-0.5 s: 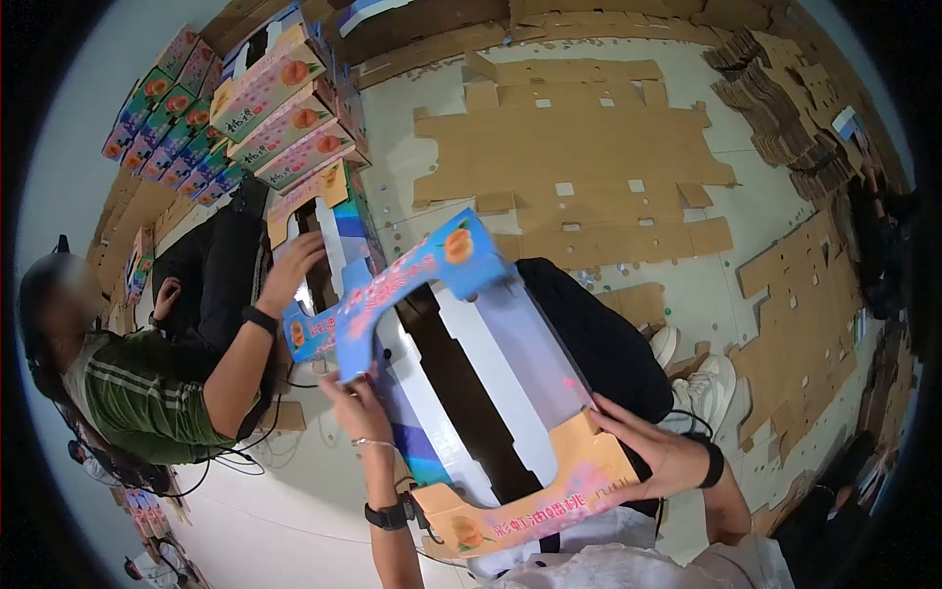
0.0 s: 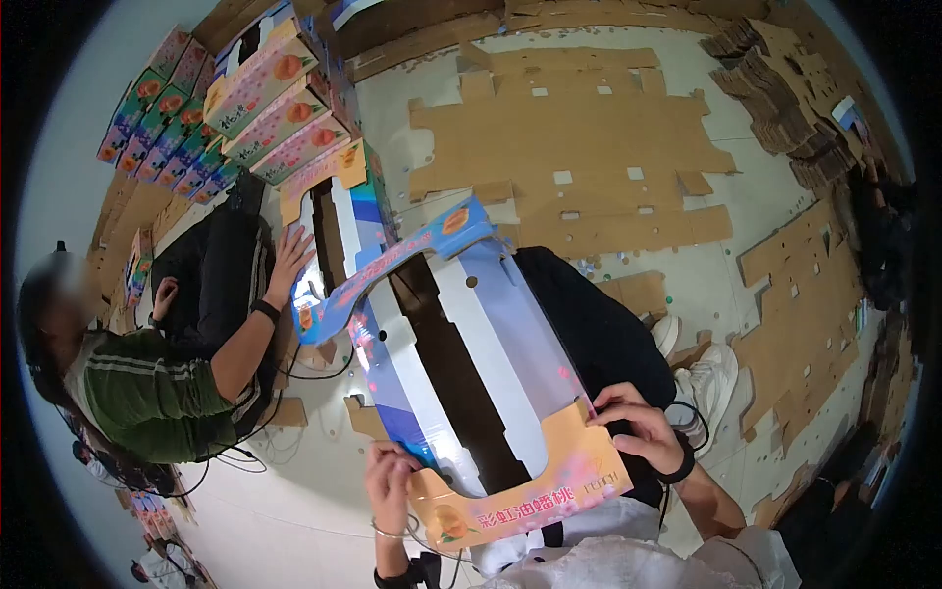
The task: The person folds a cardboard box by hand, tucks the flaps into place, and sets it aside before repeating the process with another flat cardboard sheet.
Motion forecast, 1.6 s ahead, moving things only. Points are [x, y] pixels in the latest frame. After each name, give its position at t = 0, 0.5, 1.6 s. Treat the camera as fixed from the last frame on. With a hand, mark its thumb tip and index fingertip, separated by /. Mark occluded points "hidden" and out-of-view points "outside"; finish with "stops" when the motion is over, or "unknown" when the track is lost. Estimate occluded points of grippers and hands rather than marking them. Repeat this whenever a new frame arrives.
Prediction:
left hand: [404, 461]/[408, 473] [383, 490]/[409, 489] [419, 457]/[422, 461]
right hand: [613, 446]/[594, 426] [569, 420]/[570, 416] [582, 419]/[583, 417]

